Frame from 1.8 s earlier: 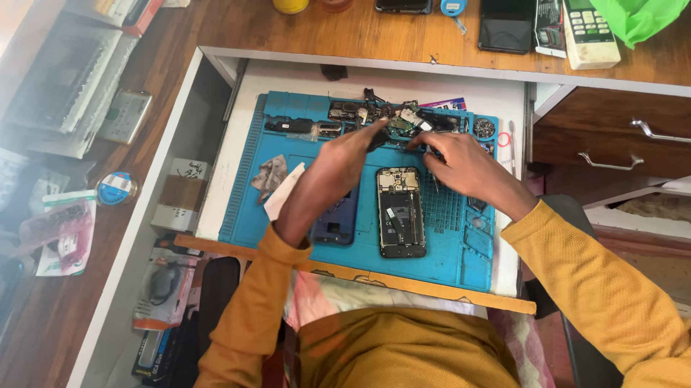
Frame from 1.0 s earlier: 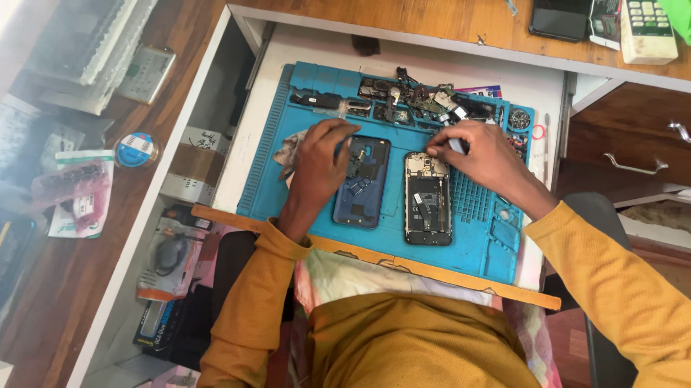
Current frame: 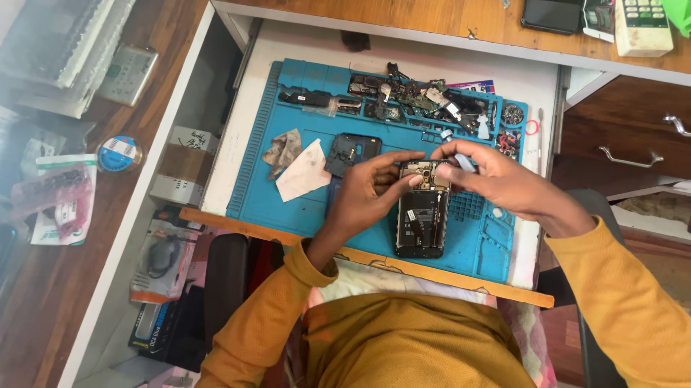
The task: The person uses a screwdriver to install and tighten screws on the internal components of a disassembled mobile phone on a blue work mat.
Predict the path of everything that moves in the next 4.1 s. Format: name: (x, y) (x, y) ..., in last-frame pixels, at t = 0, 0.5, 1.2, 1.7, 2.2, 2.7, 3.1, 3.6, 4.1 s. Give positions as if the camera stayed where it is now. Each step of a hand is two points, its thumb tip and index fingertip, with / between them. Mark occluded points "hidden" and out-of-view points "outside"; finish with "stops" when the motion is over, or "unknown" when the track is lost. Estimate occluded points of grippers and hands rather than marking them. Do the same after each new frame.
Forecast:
left hand: (417, 182)/(421, 153) (417, 178)/(422, 155) (417, 174)/(418, 156) (412, 169)/(415, 158) (412, 166)/(416, 164) (412, 167)/(414, 163) (416, 169)/(420, 162) (414, 166)/(420, 160) (410, 165)/(413, 162)

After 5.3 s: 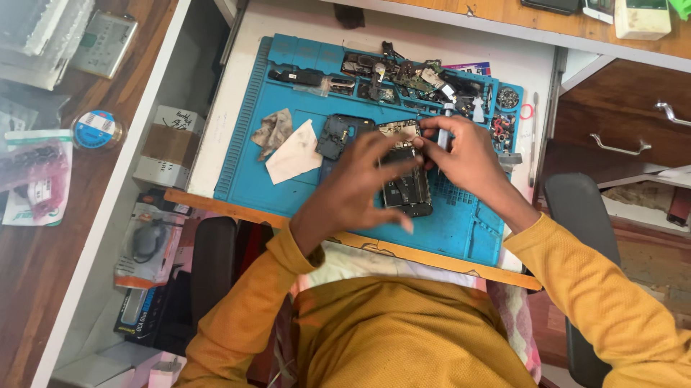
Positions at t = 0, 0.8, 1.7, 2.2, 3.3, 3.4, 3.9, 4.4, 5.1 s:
small blue-grey precision screwdriver: (444, 137) (452, 164) (442, 180) (440, 185) (432, 196) (433, 194) (429, 203) (428, 197) (433, 194)
left hand: (410, 229)/(416, 163) (409, 222)/(419, 173) (407, 224)/(421, 171) (408, 223)/(421, 173) (405, 222)/(420, 173) (407, 222)/(419, 173) (431, 198)/(438, 193) (436, 203)/(420, 190) (414, 213)/(410, 190)
right hand: (420, 142)/(424, 126) (448, 177)/(471, 110) (418, 196)/(431, 152) (423, 198)/(439, 167) (459, 194)/(425, 171) (456, 193)/(423, 169) (434, 225)/(414, 176) (420, 220)/(418, 171) (432, 206)/(430, 167)

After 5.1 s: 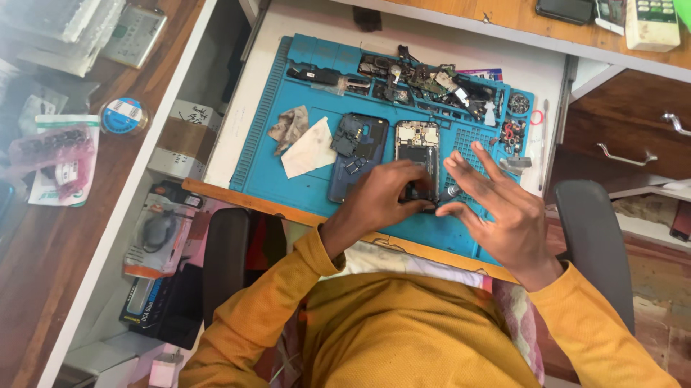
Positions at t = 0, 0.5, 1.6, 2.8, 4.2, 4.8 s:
left hand: (429, 211)/(426, 188) (437, 210)/(445, 171) (433, 215)/(440, 180) (453, 190)/(460, 180) (433, 218)/(434, 193) (438, 217)/(438, 193)
right hand: (449, 204)/(451, 164) (463, 192)/(458, 151) (489, 186)/(447, 161) (461, 211)/(446, 166) (463, 194)/(454, 162) (466, 196)/(454, 166)

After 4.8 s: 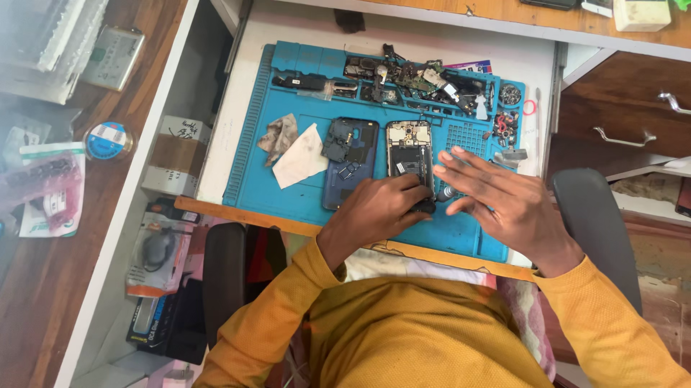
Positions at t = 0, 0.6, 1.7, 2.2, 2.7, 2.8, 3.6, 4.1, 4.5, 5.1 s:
small blue-grey precision screwdriver: (447, 192) (445, 192) (451, 184) (461, 176) (436, 191) (434, 191) (424, 197) (425, 199) (427, 201) (429, 204)
left hand: (429, 220)/(428, 196) (432, 216)/(422, 202) (431, 219)/(426, 200) (408, 198)/(402, 193) (341, 171)/(334, 164) (342, 171)/(335, 165) (353, 157)/(348, 152) (417, 217)/(429, 195) (424, 210)/(431, 207) (417, 221)/(402, 210)
right hand: (454, 198)/(439, 170) (454, 199)/(435, 167) (461, 189)/(449, 151) (463, 181)/(474, 132) (447, 198)/(440, 151) (445, 198)/(438, 153) (424, 205)/(418, 181) (453, 209)/(404, 187) (457, 213)/(411, 186) (430, 226)/(420, 188)

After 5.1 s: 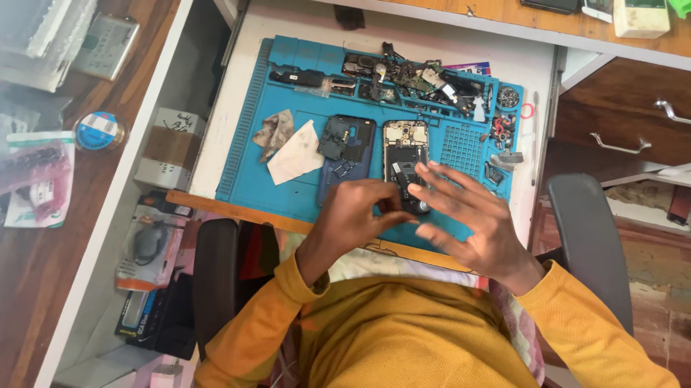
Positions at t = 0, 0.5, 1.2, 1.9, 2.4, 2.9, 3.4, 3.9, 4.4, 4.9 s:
small blue-grey precision screwdriver: (424, 205) (422, 203) (421, 202) (421, 200) (425, 194) (434, 183) (419, 190) (416, 192) hidden hidden
left hand: (412, 221)/(397, 209) (406, 217)/(406, 198) (408, 218)/(405, 206) (407, 221)/(406, 203) (409, 223)/(400, 206) (366, 185)/(352, 177) (352, 177)/(332, 172) (394, 199)/(396, 187) (412, 208)/(409, 194) (408, 194)/(413, 194)
right hand: (425, 227)/(415, 188) (440, 202)/(412, 180) (456, 198)/(414, 175) (444, 198)/(414, 174) (428, 205)/(424, 159) (436, 190)/(442, 143) (411, 203)/(409, 164) (407, 199)/(405, 165) (443, 204)/(401, 175) (437, 201)/(399, 176)

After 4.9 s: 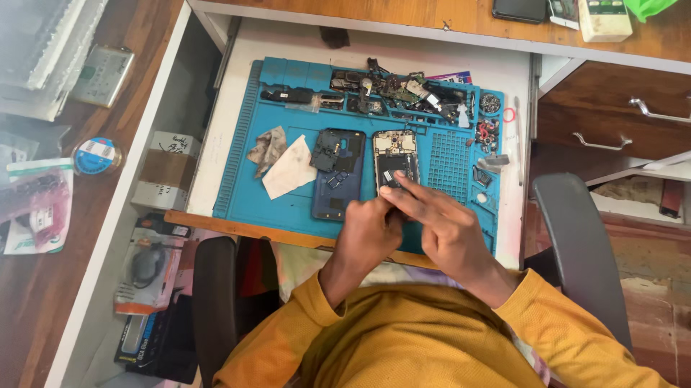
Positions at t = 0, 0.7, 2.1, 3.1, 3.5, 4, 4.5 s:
small blue-grey precision screwdriver: hidden (406, 209) (408, 208) (413, 208) (411, 204) (418, 197) (402, 200)
left hand: (400, 206)/(405, 206) (385, 234)/(394, 217) (398, 224)/(396, 211) (405, 237)/(400, 204) (401, 232)/(396, 210) (403, 227)/(396, 208) (336, 188)/(323, 182)
right hand: (427, 211)/(389, 189) (411, 222)/(395, 189) (427, 211)/(400, 184) (421, 216)/(404, 183) (432, 212)/(404, 179) (420, 202)/(424, 161) (401, 210)/(403, 167)

